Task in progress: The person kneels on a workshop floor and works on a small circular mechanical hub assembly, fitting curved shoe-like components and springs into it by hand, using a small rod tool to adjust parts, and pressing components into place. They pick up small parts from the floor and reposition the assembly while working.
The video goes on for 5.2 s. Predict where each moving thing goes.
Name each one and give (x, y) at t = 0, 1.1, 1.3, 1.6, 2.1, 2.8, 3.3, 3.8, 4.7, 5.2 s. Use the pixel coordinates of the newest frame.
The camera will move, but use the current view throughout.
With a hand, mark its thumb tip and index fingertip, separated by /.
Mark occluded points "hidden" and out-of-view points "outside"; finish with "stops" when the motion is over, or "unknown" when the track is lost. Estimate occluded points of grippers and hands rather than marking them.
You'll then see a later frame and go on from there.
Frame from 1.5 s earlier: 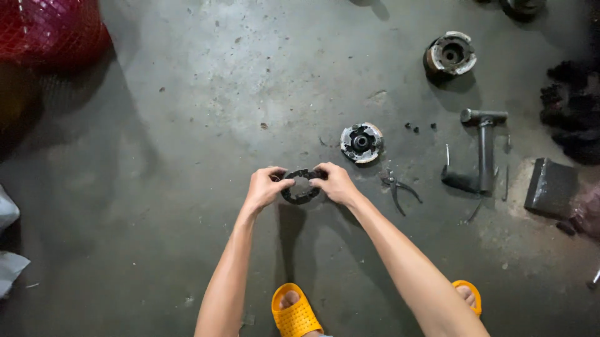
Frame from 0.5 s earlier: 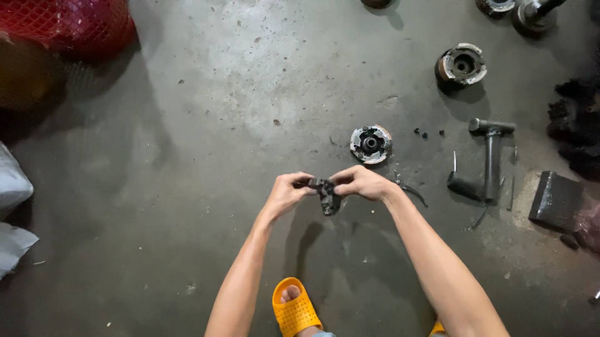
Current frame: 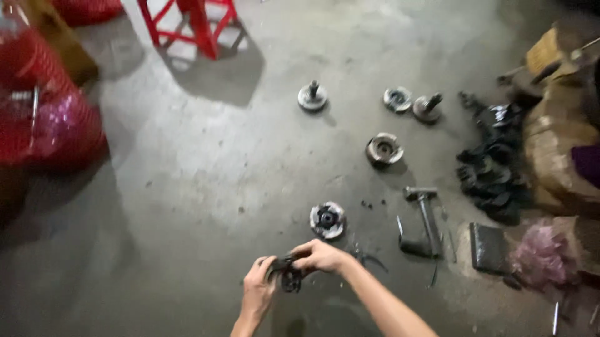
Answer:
curved dark clutch shoe: (278, 268) (271, 255) (270, 253) (272, 243) (280, 228) (274, 241) (253, 227) stops
curved dark clutch shoe: (292, 282) (291, 261) (279, 262) (279, 261) (290, 247) (287, 248) (280, 233) (273, 230) (284, 248) (277, 245)
curved dark clutch shoe: (293, 261) (292, 242) (286, 246) (287, 236) (302, 225) (294, 231) (290, 221) (292, 227) (287, 232) (291, 217)
left hand: (279, 271)/(275, 258) (267, 264)/(260, 258) (261, 256)/(259, 242) (270, 248)/(268, 234) (284, 240)/(283, 250) (279, 235)/(274, 240) (272, 243)/(285, 248) (276, 237)/(277, 231) (280, 244)/(277, 239) (278, 256)/(274, 252)
right hand: (296, 263)/(288, 255) (290, 251)/(294, 238) (287, 256)/(282, 241) (290, 244)/(282, 231) (299, 234)/(294, 224) (295, 240)/(292, 228) (292, 230)/(291, 217) (292, 228)/(289, 224) (288, 242)/(290, 225) (408, 193)/(407, 192)

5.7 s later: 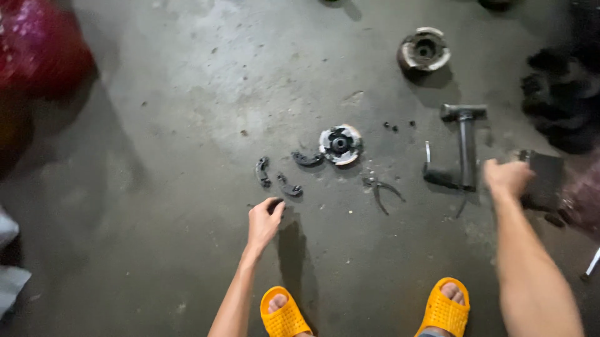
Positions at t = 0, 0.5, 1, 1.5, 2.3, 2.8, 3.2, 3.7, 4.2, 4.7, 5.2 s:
curved dark clutch shoe: (289, 187) (279, 183) (274, 179) (261, 179) (263, 175) (260, 170) (260, 174) (281, 184) (288, 185) (275, 183) (278, 184)
thin metal rod tool: (428, 164) (348, 144) (318, 154) (318, 126) (324, 139) (292, 186) (293, 188) (298, 187) (304, 183) (310, 179) (325, 184)
left hand: (282, 202)/(280, 198) (288, 185)/(270, 186) (267, 173)/(272, 174) (263, 177)/(263, 175) (268, 174)/(266, 173) (270, 170)/(267, 172) (273, 174)/(269, 175) (272, 176)/(278, 174) (280, 179)/(285, 177) (274, 186)/(275, 173) (283, 190)/(284, 178)
right hand: (495, 165)/(511, 165) (340, 151)/(339, 142) (314, 158)/(314, 154) (339, 130)/(336, 122) (328, 150)/(327, 133) (297, 190)/(290, 177) (296, 192)/(288, 180) (301, 186)/(296, 165) (310, 185)/(301, 171) (308, 180)/(308, 174) (297, 188)/(296, 183)

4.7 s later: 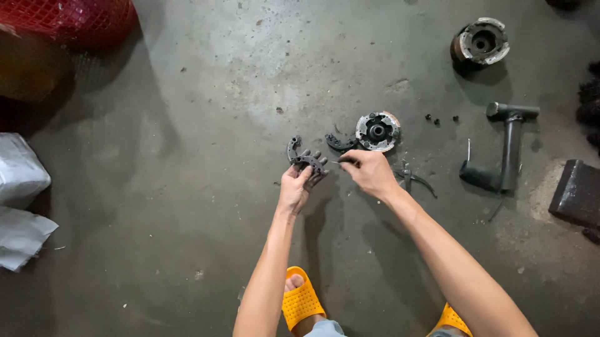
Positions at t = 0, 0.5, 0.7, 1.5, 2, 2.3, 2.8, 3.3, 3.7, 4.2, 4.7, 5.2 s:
curved dark clutch shoe: (292, 148) (292, 148) (292, 148) (292, 148) (311, 152) (316, 160) (298, 153) (303, 155) (307, 153) (290, 153) (285, 146) (285, 146)
curved dark clutch shoe: (311, 163) (315, 165) (319, 176) (321, 183) stops
thin metal rod tool: (349, 163) (365, 169) (367, 175) (392, 180) (366, 160) (368, 163) (392, 177) (329, 171) (330, 166) (346, 166) (399, 178) (367, 169)
left hand: (308, 167)/(310, 155) (316, 172)/(317, 160) (319, 185)/(320, 170) (297, 153)/(285, 152) (310, 154)/(316, 148) (316, 167)/(319, 156) (301, 157)/(301, 154) (305, 156)/(302, 155) (312, 157)/(308, 158) (295, 155)/(290, 152) (252, 183)/(247, 180) (327, 159)/(332, 148)
right hand: (346, 164)/(345, 158) (334, 170)/(333, 165) (327, 188)/(334, 179) (366, 172)/(367, 170) (333, 158)/(332, 152) (329, 165)/(334, 160) (351, 169)/(363, 166) (327, 171)/(329, 166) (328, 168)/(331, 165) (345, 168)/(341, 160) (371, 167)/(364, 155) (364, 167)/(361, 162)

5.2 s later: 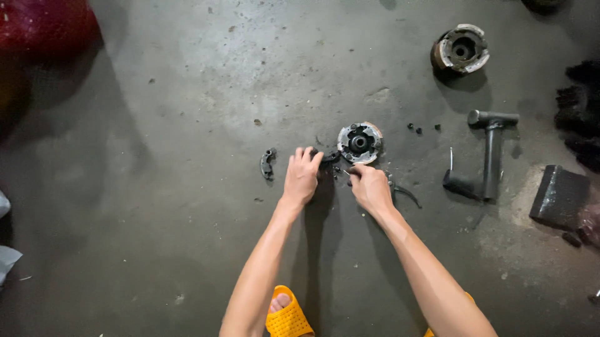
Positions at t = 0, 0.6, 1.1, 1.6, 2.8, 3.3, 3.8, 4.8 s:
curved dark clutch shoe: (326, 157) (295, 149) (299, 160) (301, 160) (312, 168) (296, 166) (304, 164) (287, 172)
thin metal rod tool: (356, 176) (359, 171) (330, 166) (328, 170) (332, 176) (337, 172) (369, 164) (400, 178)
left hand: (315, 167)/(320, 155) (294, 152)/(301, 146) (301, 155)/(302, 149) (307, 157)/(305, 156) (308, 161)/(313, 162) (297, 160)/(296, 157) (305, 162)/(308, 146) (299, 172)/(294, 157)
right hand: (353, 174)/(351, 168) (350, 171)/(349, 164) (328, 167)/(327, 160) (325, 173)/(325, 166) (331, 173)/(329, 158) (337, 172)/(335, 160) (330, 166)/(330, 160) (345, 170)/(358, 164)

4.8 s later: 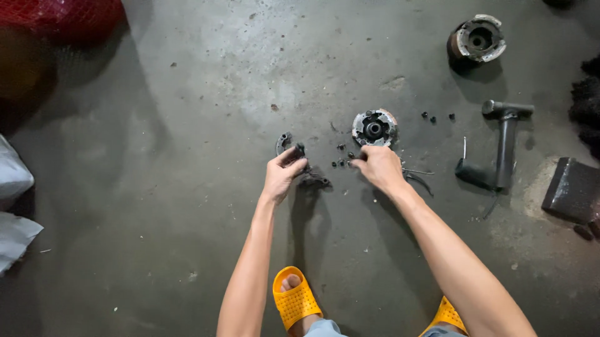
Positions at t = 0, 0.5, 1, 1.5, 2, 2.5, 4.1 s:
curved dark clutch shoe: (316, 181) (316, 181) (307, 175) (299, 169) hidden hidden hidden
curved dark clutch shoe: (294, 155) (306, 176) (277, 152) hidden hidden hidden hidden
thin metal rod tool: (401, 169) (380, 191) (377, 203) (393, 201) (408, 200) stops
left hand: (304, 162)/(299, 148) (314, 188)/(313, 172) (289, 152)/(276, 149) (293, 176)/(293, 160) (279, 170)/(277, 153) (402, 151)/(408, 133) (302, 201)/(301, 178)
right hand: (348, 162)/(360, 157) (360, 186)/(363, 184) (352, 194)/(360, 188) (343, 180)/(348, 174) (307, 171)/(305, 167) (426, 194)/(421, 187) outside

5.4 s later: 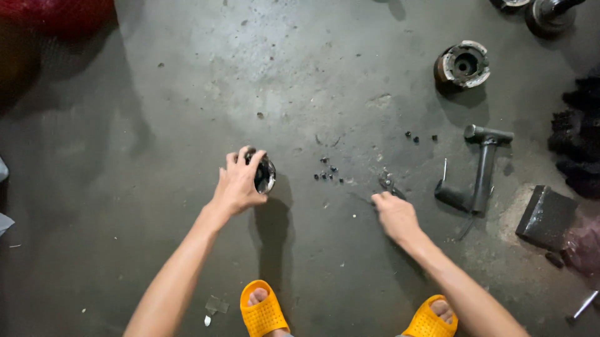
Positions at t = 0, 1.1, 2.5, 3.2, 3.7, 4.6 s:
round silver and black clutch hub: (256, 173) (272, 183) (291, 185) stops
dark metal pliers: (391, 188) (377, 194) stops
left hand: (263, 202)/(265, 153) (277, 208)/(283, 165) (297, 210)/(281, 170) stops
right hand: (378, 208)/(375, 202) (313, 181)/(314, 173) (303, 179)/(317, 179) (323, 151)/(328, 147) (304, 182)/(300, 172) (322, 169)/(321, 154)

